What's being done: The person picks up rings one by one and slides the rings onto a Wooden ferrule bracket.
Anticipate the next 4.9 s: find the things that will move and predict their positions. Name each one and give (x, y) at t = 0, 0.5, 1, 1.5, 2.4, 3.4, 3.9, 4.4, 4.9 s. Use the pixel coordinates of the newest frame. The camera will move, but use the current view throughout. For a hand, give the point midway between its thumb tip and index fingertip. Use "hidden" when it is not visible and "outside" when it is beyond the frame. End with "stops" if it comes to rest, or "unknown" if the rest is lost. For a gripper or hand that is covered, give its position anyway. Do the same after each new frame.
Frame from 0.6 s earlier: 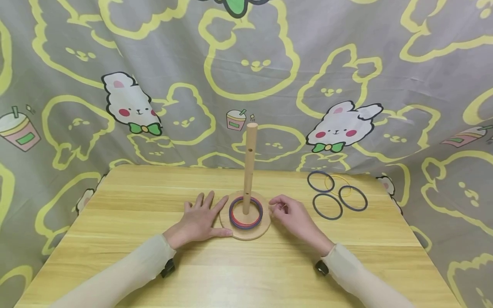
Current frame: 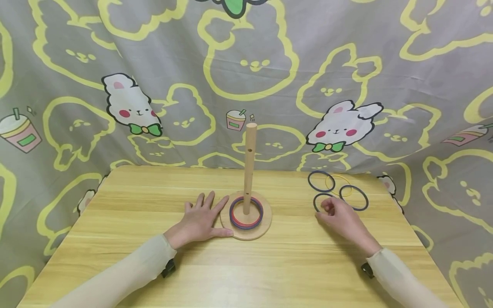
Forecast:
blue ring: (327, 205) (319, 209) (297, 227) (271, 221) (253, 142) (246, 188) (246, 209) stops
right hand: (320, 213) (315, 219) (298, 220) (285, 211) (275, 136) (260, 183) (259, 202) (261, 202) (287, 200)

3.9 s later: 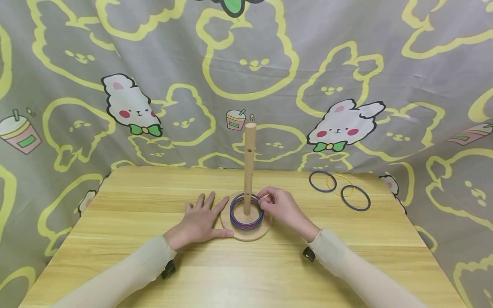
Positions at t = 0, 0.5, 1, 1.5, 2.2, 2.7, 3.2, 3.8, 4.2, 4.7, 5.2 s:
blue ring: (355, 198) (355, 198) (355, 198) (355, 198) (354, 199) (339, 210) (303, 219) (267, 180) (253, 144) (246, 174) (246, 202)
right hand: (260, 202) (261, 202) (288, 201) (339, 200) (352, 212) (338, 218) (315, 215) (288, 173) (276, 140) (263, 169) (262, 196)

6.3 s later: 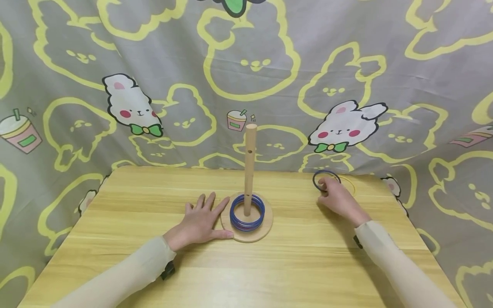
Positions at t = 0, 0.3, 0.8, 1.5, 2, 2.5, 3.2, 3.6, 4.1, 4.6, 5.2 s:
blue ring: (327, 181) (327, 183) (309, 207) (264, 227) (252, 151) (254, 154) (245, 192) (246, 210) stops
right hand: (321, 191) (324, 191) (303, 214) (274, 210) (275, 144) (273, 148) (259, 185) (259, 202) (261, 207) (277, 202) (334, 192)

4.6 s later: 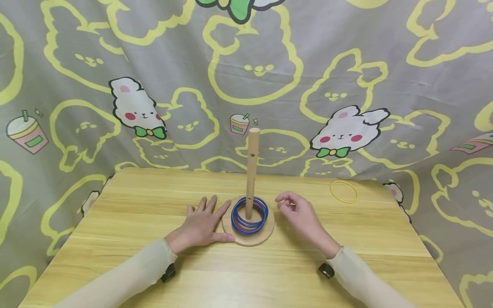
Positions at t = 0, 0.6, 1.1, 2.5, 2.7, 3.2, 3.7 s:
yellow ring: (344, 191) (344, 191) (344, 198) (254, 178) (251, 155) (249, 160) (249, 193)
right hand: (279, 205) (336, 197) (343, 208) (279, 167) (279, 147) (271, 155) (267, 189)

